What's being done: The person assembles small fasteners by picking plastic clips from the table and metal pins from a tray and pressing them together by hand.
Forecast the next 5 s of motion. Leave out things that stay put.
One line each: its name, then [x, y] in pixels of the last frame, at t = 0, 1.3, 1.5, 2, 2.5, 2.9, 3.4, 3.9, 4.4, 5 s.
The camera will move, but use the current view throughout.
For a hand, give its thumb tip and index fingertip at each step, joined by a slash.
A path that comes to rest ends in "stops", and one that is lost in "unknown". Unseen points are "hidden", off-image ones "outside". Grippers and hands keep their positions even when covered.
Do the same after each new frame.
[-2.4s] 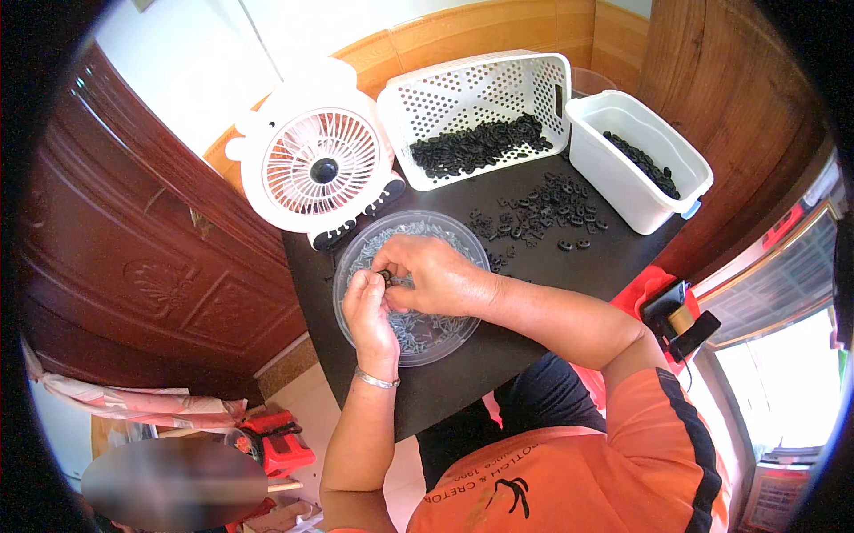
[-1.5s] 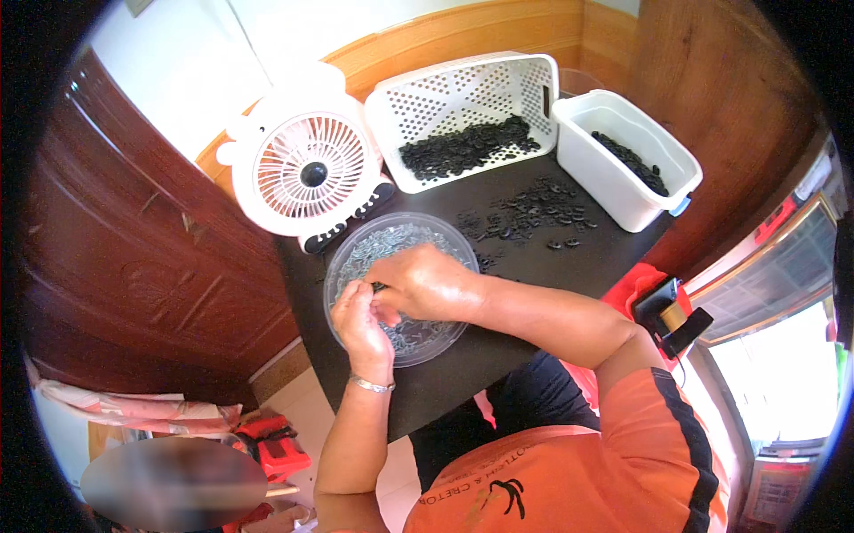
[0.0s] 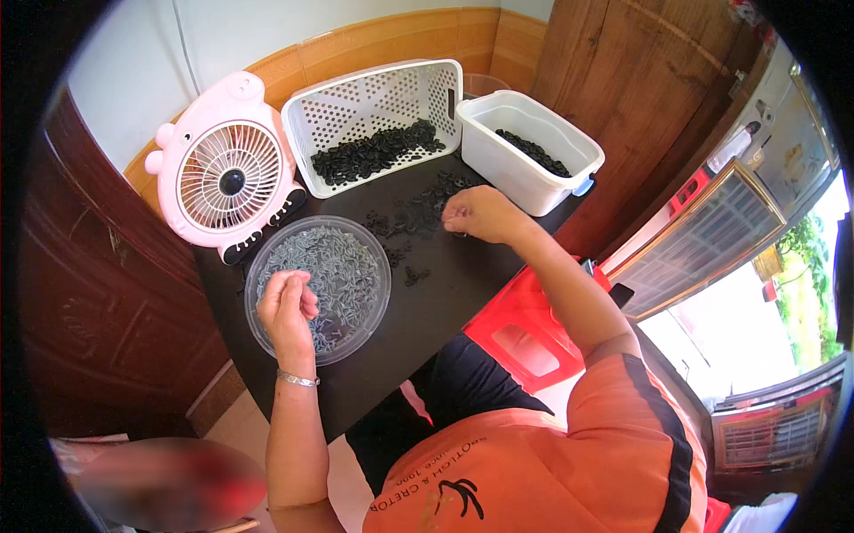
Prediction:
small black plastic clip: hidden [285, 275] [289, 273] [270, 280] [289, 277] [292, 276] [304, 279] [289, 278] [296, 279] [300, 279]
left hand: [293, 275]/[306, 277] [281, 276]/[298, 263] [284, 276]/[297, 275] [264, 280]/[273, 287] [285, 278]/[294, 286] [289, 276]/[298, 289] [304, 282]/[306, 288] [285, 281]/[294, 288] [293, 278]/[301, 287] [297, 279]/[305, 293]
right hand: [451, 228]/[451, 220] [295, 276]/[290, 270] [299, 276]/[291, 268] [322, 281]/[321, 275] [303, 251]/[302, 256] [296, 257]/[304, 268] [298, 266]/[316, 273] [301, 267]/[308, 267] [306, 263]/[305, 259] [312, 273]/[311, 267]

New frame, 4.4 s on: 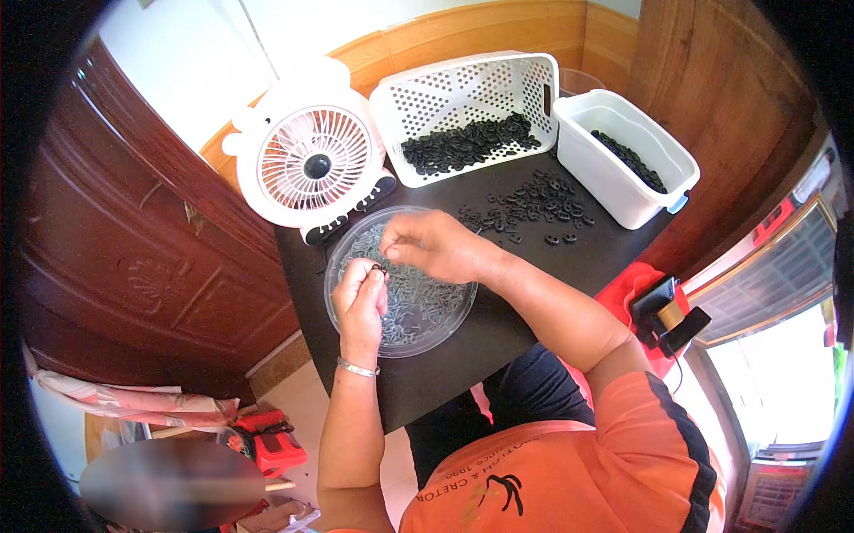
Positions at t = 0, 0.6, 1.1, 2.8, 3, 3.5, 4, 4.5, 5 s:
small black plastic clip: [379, 269] [383, 270] [383, 268] [369, 271] [374, 268] [375, 268] [397, 276] [376, 271] [387, 276]
black oval plastic shell: [552, 240] [552, 240] [552, 240] hidden hidden hidden [430, 254] [390, 259] [396, 256]
left hand: [376, 268]/[384, 278] [380, 270]/[387, 284] [380, 269]/[387, 279] [365, 267]/[371, 277] [369, 267]/[375, 277] [372, 268]/[377, 278] [391, 276]/[402, 283] [370, 271]/[383, 277] [379, 275]/[392, 281]
right hand: [391, 256]/[390, 251] [396, 266]/[396, 259] [397, 264]/[398, 257] [461, 237]/[470, 231] [556, 232]/[558, 220] [545, 238]/[545, 232] [443, 255]/[427, 247] [398, 260]/[383, 252] [401, 258]/[385, 250]

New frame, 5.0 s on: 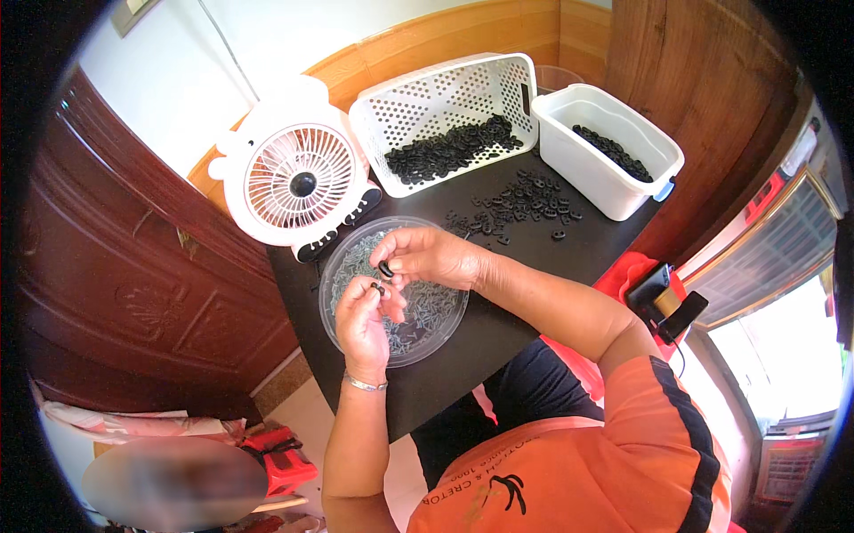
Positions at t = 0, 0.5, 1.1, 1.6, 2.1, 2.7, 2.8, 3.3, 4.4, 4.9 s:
black oval plastic shell: [386, 268] [382, 269] [382, 270] [383, 276] [379, 279] [381, 282] [382, 284] [385, 286] hidden hidden
right hand: [390, 269]/[375, 262] [388, 269]/[382, 262] [388, 270]/[384, 263] [389, 276]/[385, 269] [383, 300]/[381, 276] [388, 305]/[380, 276] [388, 307]/[378, 278] [389, 302]/[380, 284] [566, 200]/[565, 186] [552, 231]/[555, 222]

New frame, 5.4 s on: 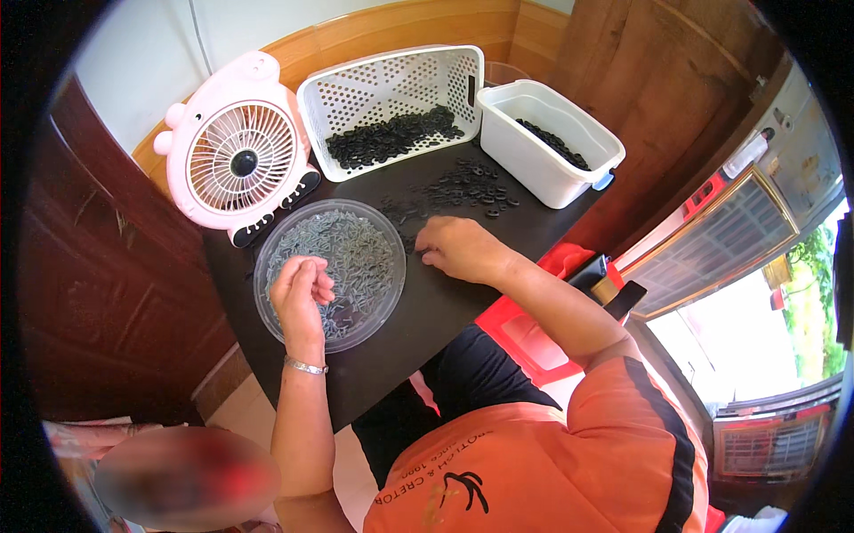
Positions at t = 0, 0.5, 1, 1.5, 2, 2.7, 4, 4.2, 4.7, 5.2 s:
left hand: [307, 261]/[322, 264] [310, 259]/[323, 262] [288, 257]/[306, 263] [281, 264]/[296, 260] [284, 261]/[295, 266] [293, 262]/[301, 270] unknown
right hand: [428, 259]/[423, 246] [429, 218]/[425, 204] [298, 262]/[297, 254] [299, 278]/[292, 262] [316, 266]/[300, 250] [321, 258]/[328, 257] [307, 254]/[305, 255] [310, 259]/[310, 256] [320, 261]/[324, 255] [312, 242]/[317, 241]

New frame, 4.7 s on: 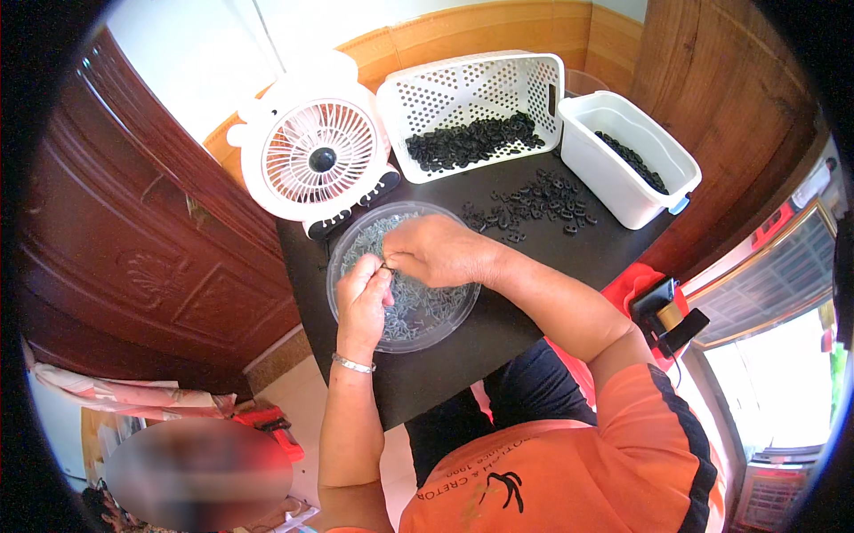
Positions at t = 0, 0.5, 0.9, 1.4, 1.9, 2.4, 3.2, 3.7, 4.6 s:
small black plastic clip: [386, 266] [374, 261] [371, 264] [373, 263] [360, 265] [457, 342] [447, 353] [441, 361] [421, 357]
thin metal pin: [380, 257] [380, 257] hidden hidden hidden hidden [454, 346] [447, 354] [425, 350]
black oval plastic shell: hidden hidden hidden hidden hidden [524, 268] [463, 329] [466, 333] [433, 334]
left hand: [385, 269]/[387, 279] [373, 264]/[378, 275] [371, 264]/[377, 270] [369, 262]/[373, 272] [358, 266]/[364, 274] [448, 344]/[458, 345] [443, 353]/[452, 360] [435, 366]/[444, 368] [416, 360]/[427, 362]
right hand: [396, 262]/[401, 257] [389, 244]/[394, 243] [382, 259]/[387, 253] [515, 210]/[517, 205] [560, 232]/[562, 224] [532, 274]/[522, 259] [475, 327]/[457, 315] [479, 331]/[451, 318] [447, 335]/[439, 323]

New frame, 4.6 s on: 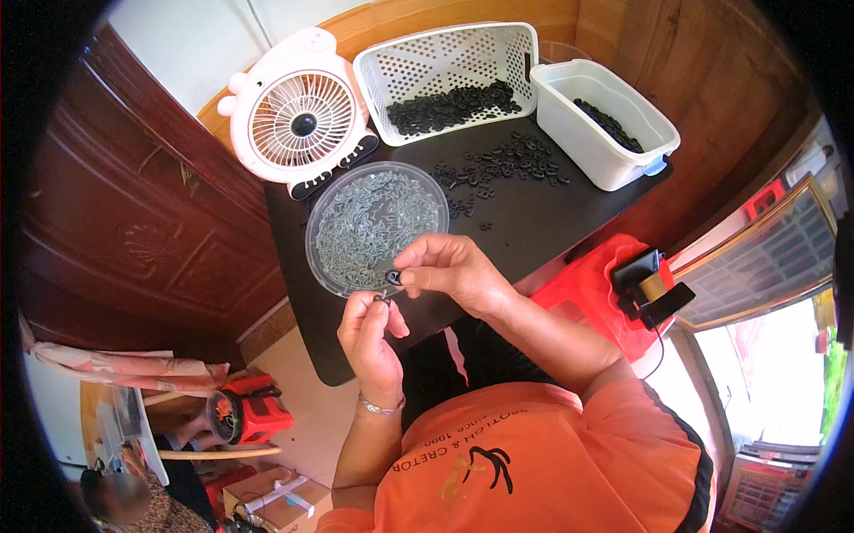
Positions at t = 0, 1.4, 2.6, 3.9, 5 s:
small black plastic clip: [382, 300] [395, 302] [406, 307] hidden hidden
black oval plastic shell: [394, 277] [396, 290] [409, 302] hidden hidden
left hand: [377, 302]/[388, 306] [391, 306]/[398, 313] [395, 302]/[402, 315] [396, 305]/[412, 301] [386, 311]/[405, 313]
right hand: [406, 279]/[400, 267] [409, 296]/[401, 290] [415, 323]/[409, 296] [536, 169]/[540, 147] [465, 218]/[460, 210]

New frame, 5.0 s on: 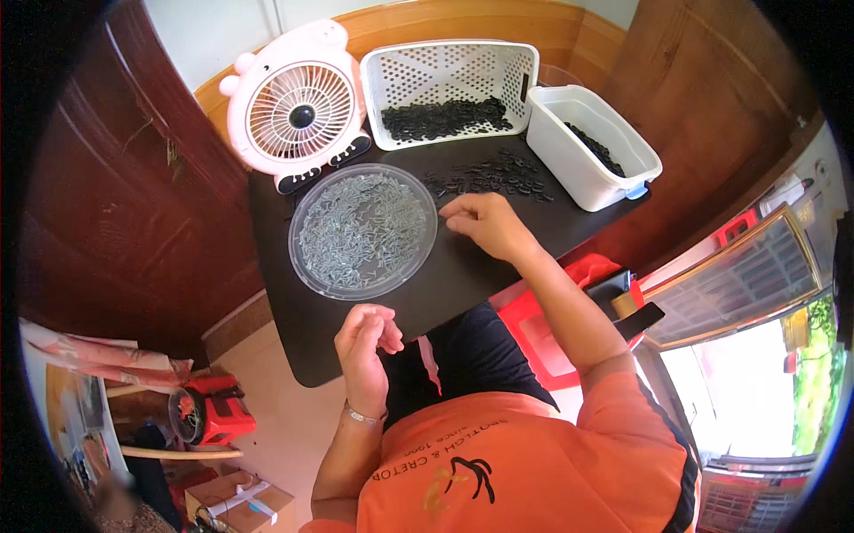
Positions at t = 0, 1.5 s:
right hand: [452, 227]/[448, 219] [381, 317]/[371, 313]

